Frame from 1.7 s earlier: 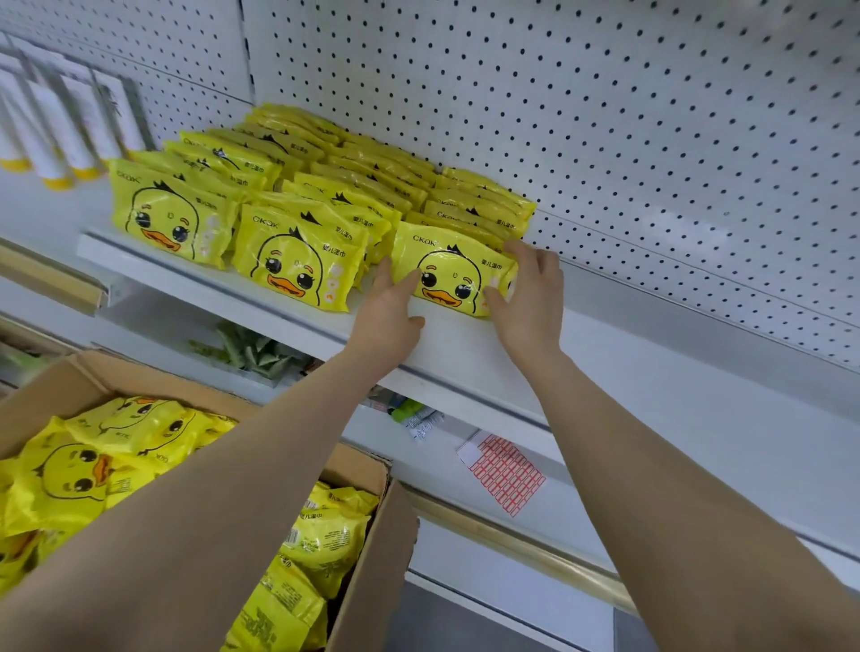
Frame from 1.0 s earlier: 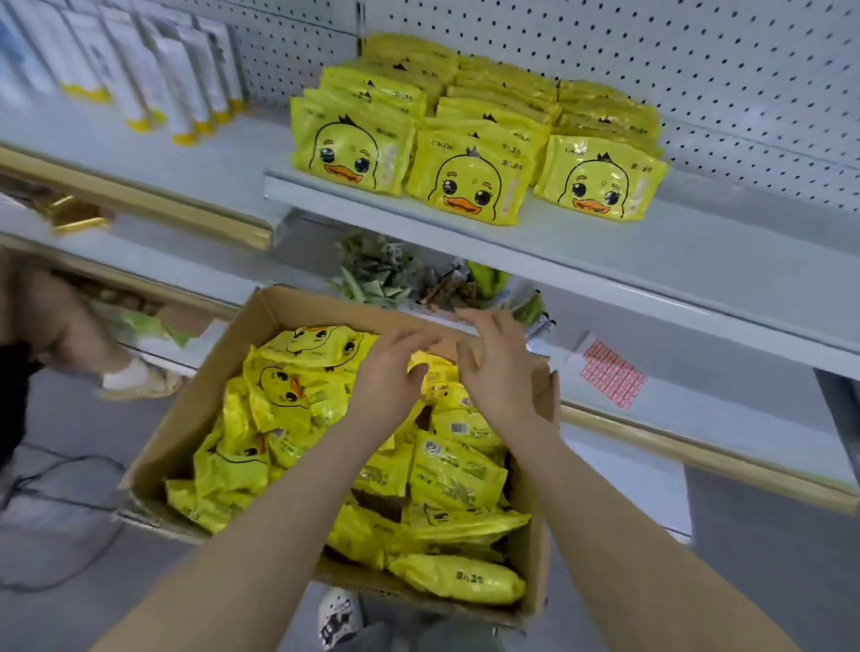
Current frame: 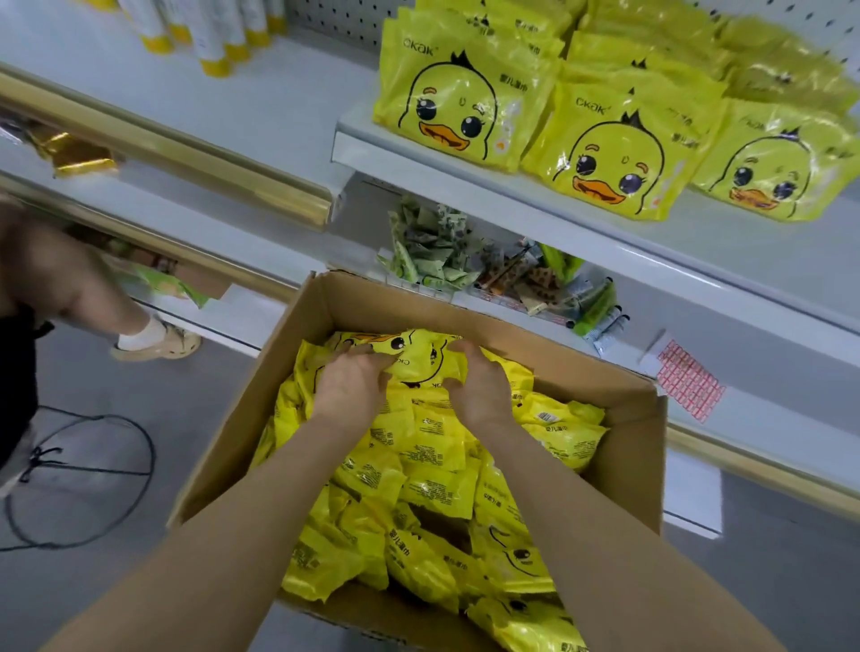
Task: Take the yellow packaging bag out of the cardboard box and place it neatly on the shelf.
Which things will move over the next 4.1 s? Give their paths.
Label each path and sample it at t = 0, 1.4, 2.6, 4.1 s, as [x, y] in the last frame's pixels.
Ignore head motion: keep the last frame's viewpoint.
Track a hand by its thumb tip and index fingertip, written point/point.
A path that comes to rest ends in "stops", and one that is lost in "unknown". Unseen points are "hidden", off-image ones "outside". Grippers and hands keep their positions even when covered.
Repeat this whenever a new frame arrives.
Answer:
yellow duck wipes pack: [423, 358] [485, 378] outside [816, 147]
yellow duck wipes pack: hidden [416, 447] [693, 344] [749, 205]
left hand: [382, 376]/[389, 366] [382, 425]/[381, 418] [697, 379]/[726, 308] [698, 256]/[772, 188]
right hand: [446, 381]/[451, 345] [479, 406]/[482, 378] outside [816, 216]/[836, 174]

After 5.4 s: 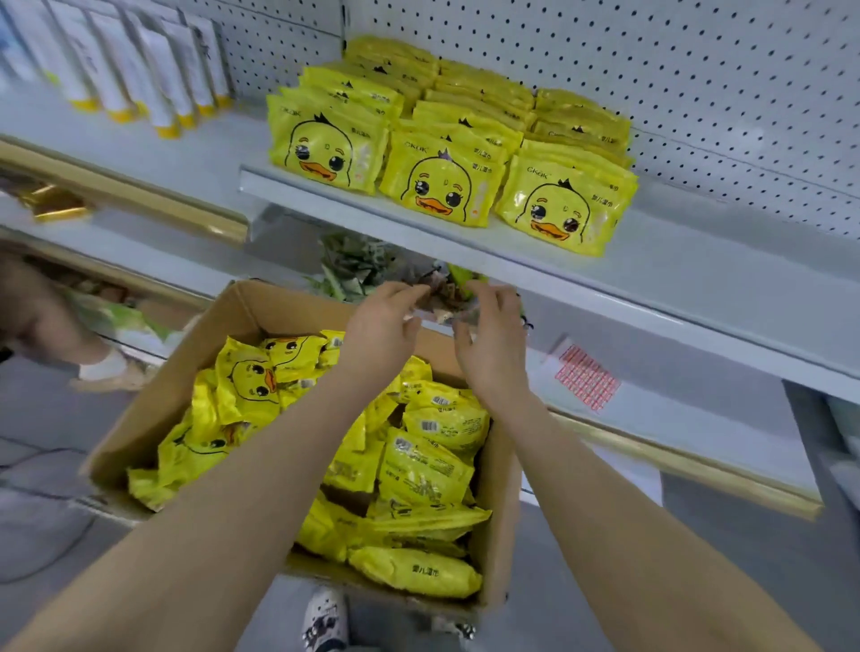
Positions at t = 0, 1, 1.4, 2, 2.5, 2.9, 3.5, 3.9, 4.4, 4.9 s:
yellow duck wipes pack: hidden hidden [349, 391] [392, 400] [384, 419] [398, 426] [414, 437] [421, 463] [427, 489] [543, 436]
yellow duck wipes pack: hidden hidden hidden [320, 419] [329, 442] [333, 429] [358, 429] [355, 469] [341, 483] [430, 421]
left hand: [412, 320]/[423, 285] [235, 415]/[253, 378] [257, 417]/[279, 394] [327, 405]/[313, 413] [321, 451]/[316, 410] [324, 408]/[313, 416] [343, 430]/[338, 381] [348, 464]/[344, 422] [320, 482]/[340, 457] [402, 440]/[402, 395]
right hand: [458, 322]/[466, 285] [339, 426]/[337, 390] [386, 411]/[387, 403] [407, 479]/[401, 425] [405, 438]/[406, 411] [436, 443]/[419, 432] [434, 436]/[458, 403] [424, 469]/[413, 402] [437, 488]/[424, 466] [545, 421]/[531, 403]

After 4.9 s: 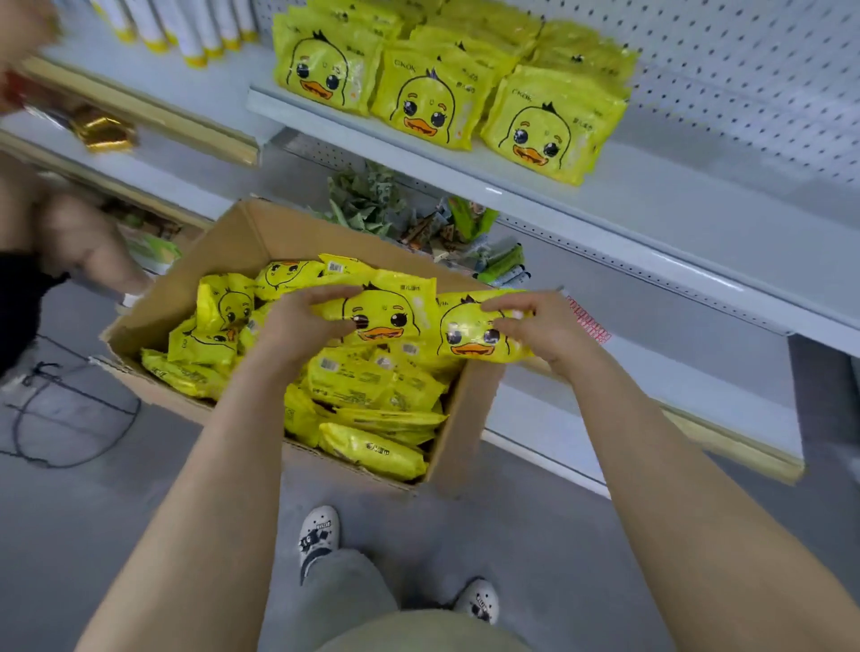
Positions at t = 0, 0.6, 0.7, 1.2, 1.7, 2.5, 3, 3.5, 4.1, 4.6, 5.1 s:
yellow duck wipes pack: [480, 327] [754, 228] [772, 203] [765, 114] [679, 88] [718, 63] [718, 63] [718, 63] [718, 63] hidden hidden
yellow duck wipes pack: [384, 311] [629, 223] [660, 203] [701, 163] [690, 147] [687, 132] [671, 107] stops
left hand: [358, 324]/[360, 285] [605, 244]/[628, 196] [632, 223]/[658, 179] [663, 170]/[698, 138] [654, 151]/[688, 121] [646, 132]/[682, 107] [659, 147]/[675, 99] [660, 149]/[670, 101] [646, 130]/[652, 79] [395, 227]/[395, 215] [282, 356]/[279, 323]
right hand: [492, 324]/[481, 305] [749, 230]/[760, 199] [763, 210]/[782, 177] [772, 128]/[789, 95] [704, 95]/[694, 74] [718, 137]/[721, 130] [724, 105]/[705, 120] [723, 105]/[704, 116] [689, 111]/[681, 95] [451, 238]/[437, 227] [348, 345]/[336, 315]

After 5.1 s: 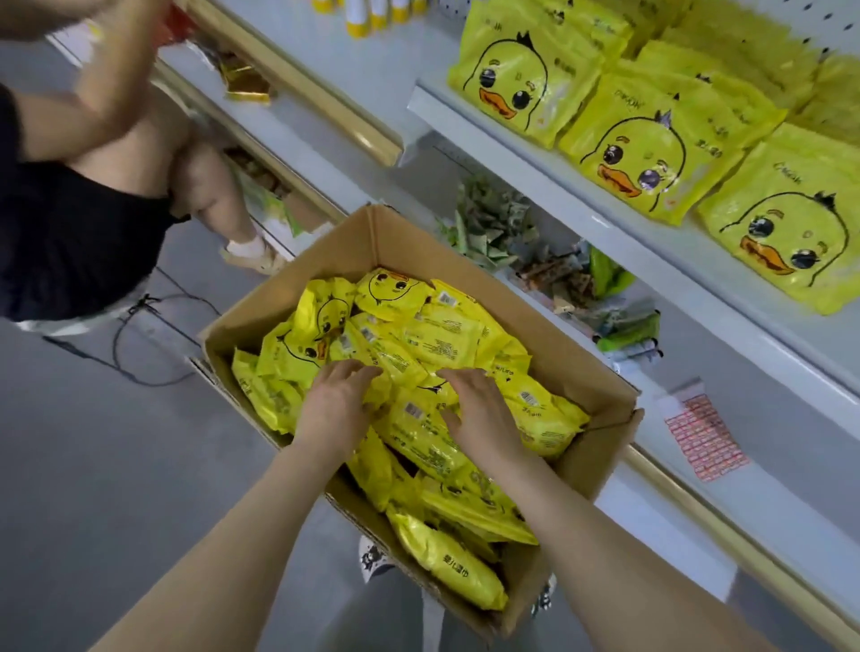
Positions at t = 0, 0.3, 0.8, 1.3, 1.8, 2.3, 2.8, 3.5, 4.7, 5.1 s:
yellow duck wipes pack: hidden hidden [413, 346] [448, 373] [469, 413] [470, 432] [478, 453] [533, 445] outside outside
yellow duck wipes pack: hidden hidden hidden [387, 334] [420, 361] [435, 377] [443, 404] [459, 431] outside outside
left hand: [371, 403]/[377, 362] [343, 354]/[337, 304] [344, 334]/[363, 314] [401, 389]/[410, 344] [389, 378]/[405, 326] [417, 407]/[419, 361] [429, 412]/[426, 394] [445, 426]/[466, 406] [821, 279]/outside outside
right hand: [445, 409]/[440, 368] [429, 348]/[409, 298] [436, 370]/[429, 316] [472, 415]/[458, 381] [477, 398]/[498, 360] [466, 440]/[476, 375] [478, 440]/[491, 409] [542, 450]/[534, 425] outside outside

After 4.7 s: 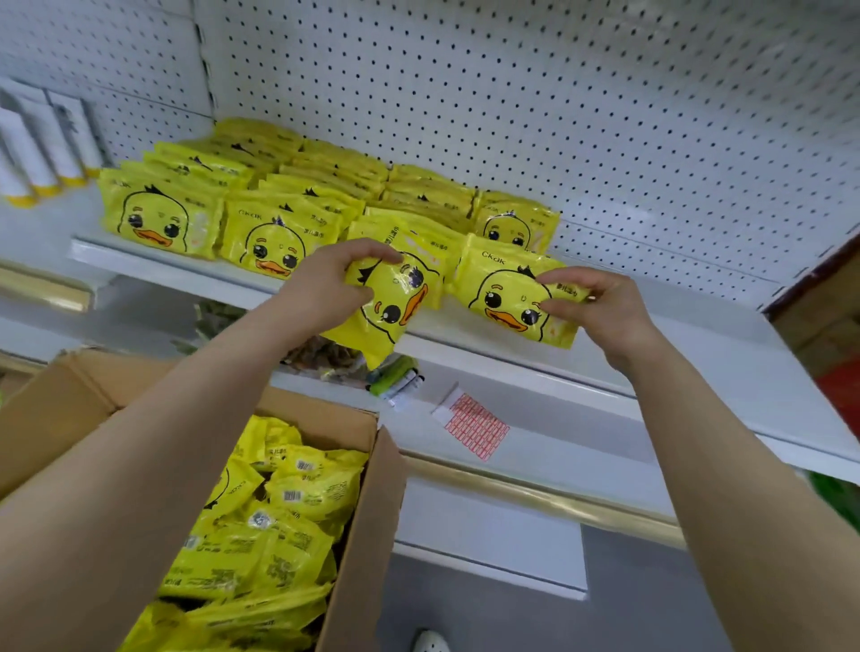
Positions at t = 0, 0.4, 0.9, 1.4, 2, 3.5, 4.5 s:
yellow duck wipes pack: [519, 292] [561, 265] [506, 232] [522, 226] [518, 217] hidden hidden
yellow duck wipes pack: [387, 298] [484, 290] [512, 290] [508, 277] [512, 252] stops
left hand: [364, 293]/[403, 257] [466, 283]/[508, 254] [498, 282]/[534, 259] [498, 256]/[528, 223] [491, 264]/[509, 236] [257, 370]/[269, 333] [126, 531]/[157, 485]
right hand: [541, 309]/[541, 282] [570, 277]/[571, 253] [538, 237]/[515, 223] [570, 235]/[544, 224] [537, 253]/[544, 238] [330, 371]/[319, 340] [233, 461]/[212, 426]

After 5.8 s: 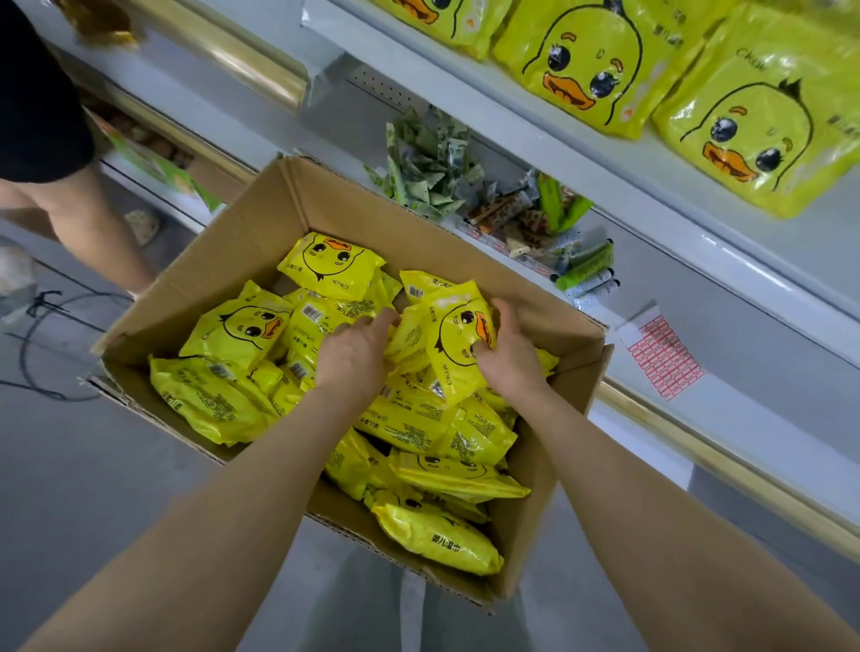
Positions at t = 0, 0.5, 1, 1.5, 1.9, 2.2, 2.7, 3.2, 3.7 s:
yellow duck wipes pack: [457, 339] [474, 382] [492, 403] [522, 364] [525, 400] [581, 363] outside outside outside
yellow duck wipes pack: [407, 336] [403, 387] [421, 405] [416, 409] [424, 425] [458, 379] [695, 275] outside outside
left hand: [390, 365]/[390, 317] [399, 390]/[401, 348] [414, 401]/[415, 343] [400, 385]/[404, 362] [400, 410]/[424, 403] [430, 366]/[457, 343] [645, 267]/[713, 231] [842, 221]/outside outside
right hand: [479, 342]/[493, 303] [475, 369]/[448, 313] [496, 376]/[497, 338] [548, 357]/[525, 348] [525, 393]/[517, 375] [604, 370]/[595, 340] outside outside outside

